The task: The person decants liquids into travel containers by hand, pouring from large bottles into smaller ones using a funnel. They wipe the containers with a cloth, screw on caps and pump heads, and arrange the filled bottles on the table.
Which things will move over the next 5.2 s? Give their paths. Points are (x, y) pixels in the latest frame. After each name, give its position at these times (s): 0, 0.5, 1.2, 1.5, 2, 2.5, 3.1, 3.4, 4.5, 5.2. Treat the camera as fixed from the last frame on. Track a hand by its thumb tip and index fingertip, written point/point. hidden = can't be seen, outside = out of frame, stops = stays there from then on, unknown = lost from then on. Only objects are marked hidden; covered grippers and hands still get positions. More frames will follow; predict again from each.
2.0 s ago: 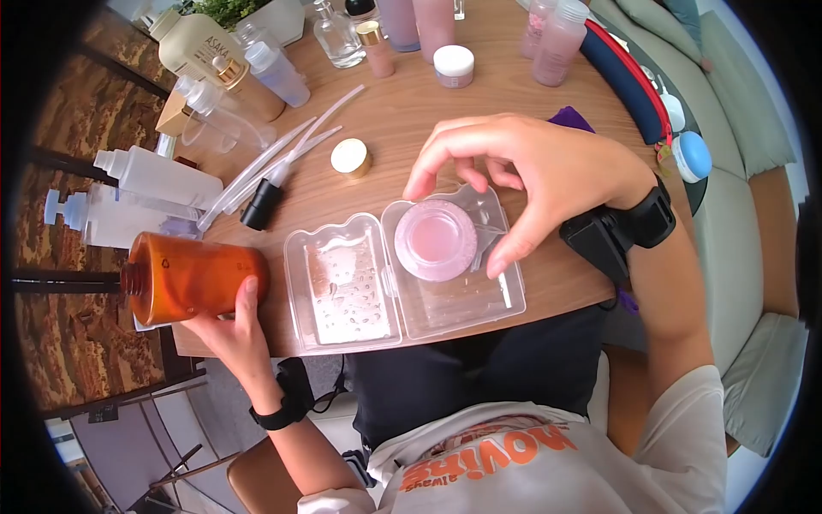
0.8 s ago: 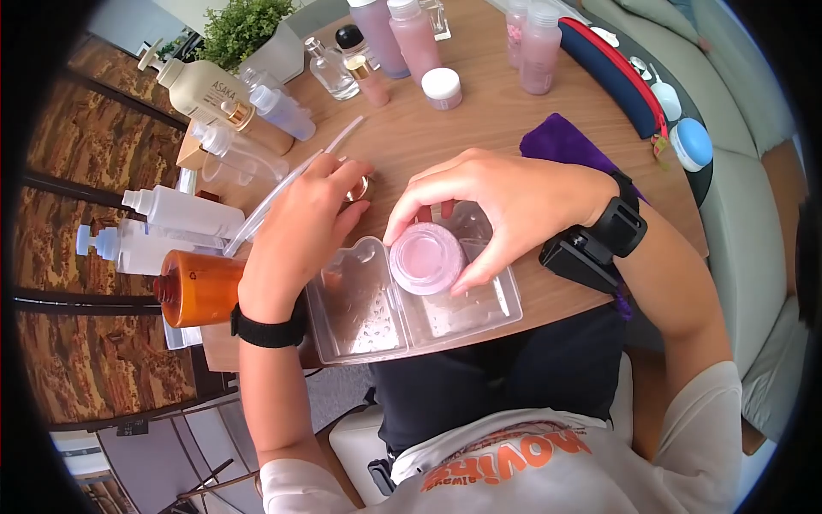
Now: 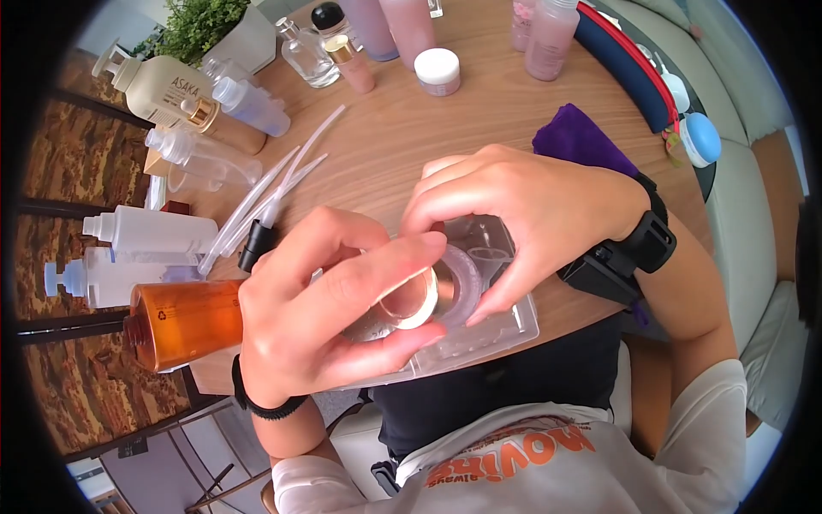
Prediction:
gold screw cap: (414, 294) (438, 290) (440, 291) (439, 288) (431, 297) (405, 286) (396, 277) (405, 278) (421, 301) (423, 290)
small wide-mouth bottle of pink liquid: (450, 283) (455, 280) (457, 279) (457, 274) (452, 274) (443, 267) (436, 276) (446, 279) stops
left hand: (432, 316)/(431, 238) (435, 315)/(434, 244) (449, 337)/(435, 239) (462, 325)/(418, 242) (459, 309)/(434, 246) (456, 315)/(389, 244) (425, 311)/(368, 208) (430, 322)/(386, 216) (437, 329)/(418, 243) (447, 325)/(415, 235)
right hand: (477, 308)/(420, 250) (474, 303)/(416, 245) (476, 305)/(422, 244) (480, 310)/(420, 249) (475, 305)/(425, 254) (466, 302)/(397, 242) (463, 306)/(396, 240) (466, 308)/(397, 242) (467, 312)/(415, 246) (467, 311)/(422, 244)

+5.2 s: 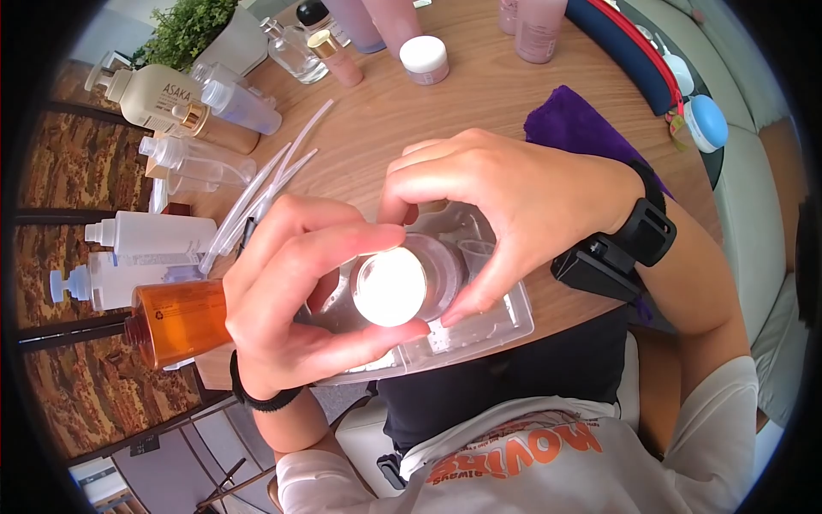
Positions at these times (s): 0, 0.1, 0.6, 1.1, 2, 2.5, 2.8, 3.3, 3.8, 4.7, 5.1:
gold screw cap: (390, 287) (391, 285) (405, 285) (407, 287) hidden hidden (411, 279) (413, 280) (416, 282) (411, 309) (407, 301)
small wide-mouth bottle of pink liquid: (433, 272) (433, 272) (437, 270) (442, 271) hidden hidden (436, 264) (437, 262) (437, 261) (441, 283) (448, 288)
left hand: (428, 321)/(386, 230) (430, 316)/(390, 228) (421, 312)/(413, 231) (436, 338)/(407, 231) (436, 291)/(410, 259) (438, 243)/(407, 238) (433, 322)/(397, 244) (405, 268)/(409, 267) (459, 330)/(369, 252) (452, 356)/(378, 277) (426, 269)/(405, 291)
right hand: (452, 307)/(402, 237) (453, 306)/(404, 237) (456, 304)/(411, 233) (459, 307)/(418, 248) (461, 309)/(408, 253) (463, 315)/(411, 253) (458, 328)/(375, 253) (461, 345)/(384, 275) (446, 336)/(362, 267) (458, 359)/(370, 287) (458, 358)/(391, 290)

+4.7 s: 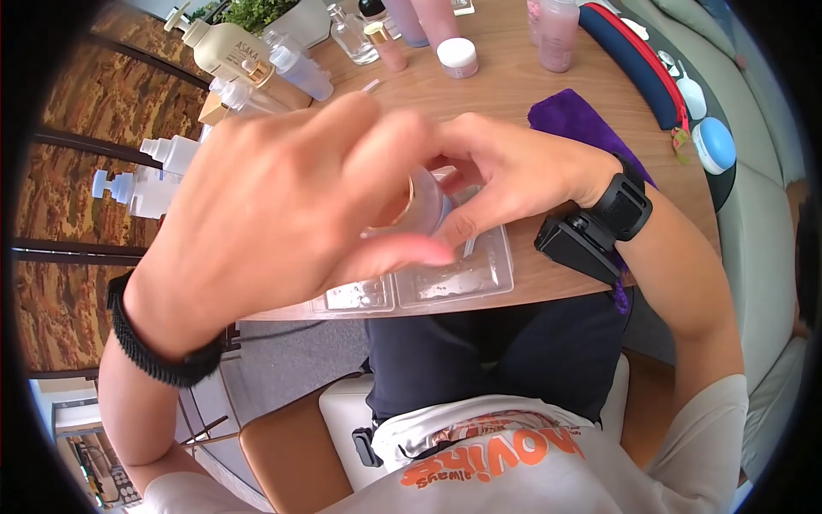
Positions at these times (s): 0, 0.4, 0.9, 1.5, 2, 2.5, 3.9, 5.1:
gold screw cap: (396, 200) (394, 193) (392, 185) (389, 174) (388, 202) (403, 206) (399, 202) (412, 202)
small wide-mouth bottle of pink liquid: (426, 202) (431, 207) (436, 214) (417, 182) (419, 208) (423, 210) (427, 204) (428, 206)
left hand: (421, 251)/(377, 172) (413, 178)/(392, 178) (413, 246)/(414, 176) (417, 204)/(393, 143) (370, 243)/(407, 174) (382, 236)/(397, 179) (401, 237)/(403, 177) (413, 249)/(389, 184)
right hand: (429, 264)/(374, 200) (429, 263)/(389, 206) (427, 263)/(391, 205) (416, 244)/(389, 187) (429, 253)/(389, 193) (433, 247)/(408, 192) (434, 250)/(400, 179) (439, 252)/(412, 188)

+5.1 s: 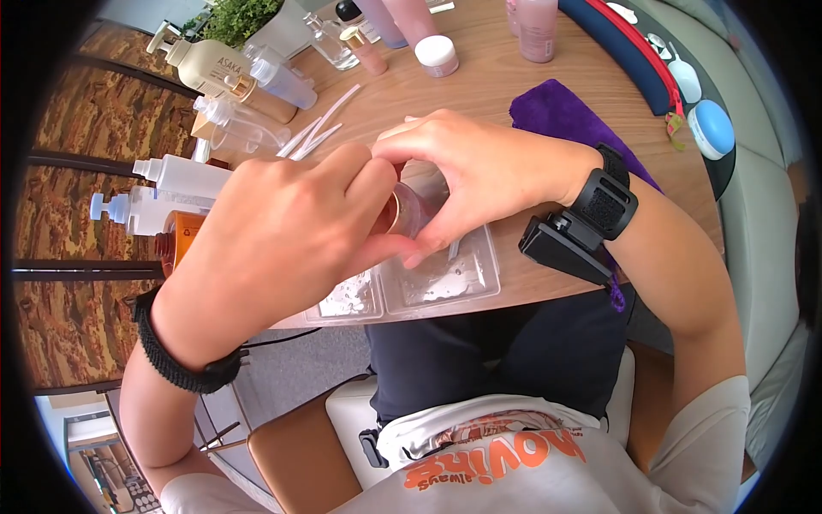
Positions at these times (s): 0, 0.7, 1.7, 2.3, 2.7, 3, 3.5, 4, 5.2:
purple cloth: (564, 120) (564, 120) (564, 120) (606, 202) (590, 210) (588, 223) (440, 290) (404, 266) (456, 252)
left hand: (392, 258)/(363, 195) (407, 231)/(354, 195) (441, 444)/(380, 377) (625, 228)/(588, 159) (588, 351)/(586, 295) (545, 417)/(544, 393) (342, 303)/(258, 239) (312, 288)/(242, 214) (347, 275)/(283, 214)
right hand: (420, 259)/(391, 195) (416, 248)/(382, 188) (575, 168)/(543, 97) (643, 246)/(646, 172) (616, 244)/(616, 170) (592, 220)/(587, 161) (471, 325)/(415, 275) (444, 344)/(366, 285) (462, 293)/(415, 206)

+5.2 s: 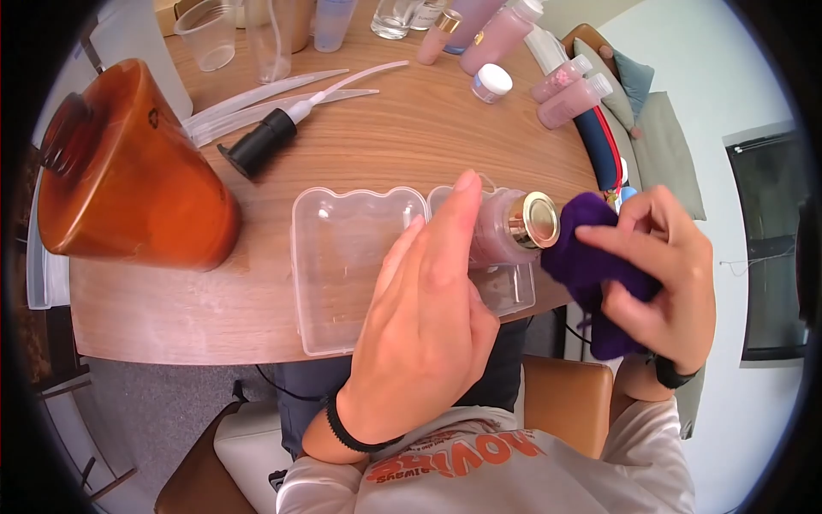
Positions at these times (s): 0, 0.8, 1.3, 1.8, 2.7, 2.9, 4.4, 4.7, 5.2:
gold screw cap: (533, 220) (533, 220) (533, 220) (533, 220) (533, 220) (533, 220) (537, 228) (511, 232) (519, 247)
purple cloth: (598, 267) (512, 183) (676, 163) (586, 248) (584, 245) (579, 250) (578, 199) stops
left hand: (452, 282)/(458, 178) (448, 272)/(431, 164) (442, 268)/(436, 171) (476, 269)/(486, 183) (543, 320)/(575, 279) (539, 320)/(571, 275) (538, 280)/(575, 194) (533, 268)/(535, 196) (544, 240)/(531, 211)
right hand: (622, 293)/(598, 230) (585, 242)/(546, 202) (717, 178)/(702, 133) (580, 276)/(602, 220) (607, 266)/(612, 238) (609, 271)/(603, 247) (528, 261)/(496, 182) (526, 260)/(501, 193) (526, 269)/(512, 224)

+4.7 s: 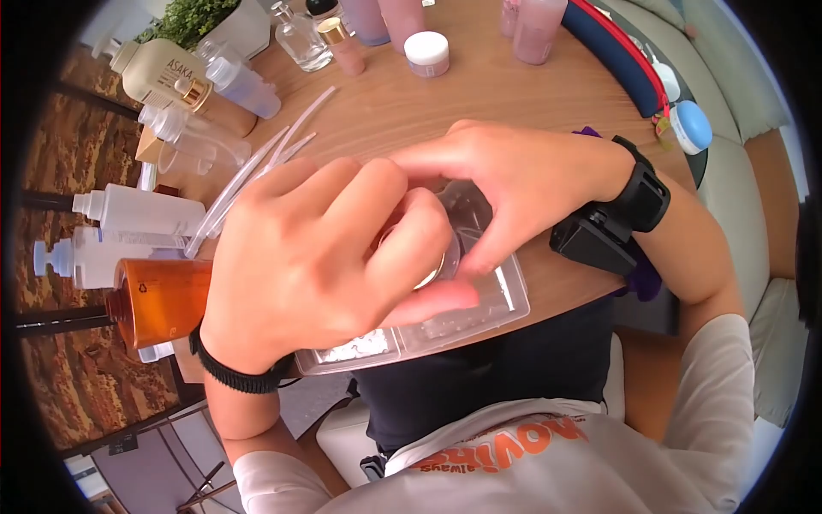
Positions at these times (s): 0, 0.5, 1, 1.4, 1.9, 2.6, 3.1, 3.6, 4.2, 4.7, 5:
gold screw cap: (414, 257) (414, 277) (411, 272) (413, 280) (416, 291) (410, 271) (401, 268) (420, 281) (417, 281) stops
left hand: (457, 292)/(401, 215) (459, 255)/(384, 244) (470, 292)/(386, 239) (435, 247)/(427, 245) (467, 278)/(395, 247) (452, 280)/(420, 248) (460, 270)/(399, 252) (438, 241)/(394, 251) (433, 278)/(423, 271) (467, 304)/(417, 251) (430, 301)/(399, 247)
right hand: (460, 278)/(390, 215) (460, 291)/(423, 242) (459, 285)/(402, 238) (464, 281)/(351, 197) (462, 285)/(344, 183) (460, 280)/(333, 163) (463, 278)/(345, 186) (465, 274)/(351, 185) (480, 305)/(374, 196) (468, 298)/(371, 196) (484, 303)/(399, 221)

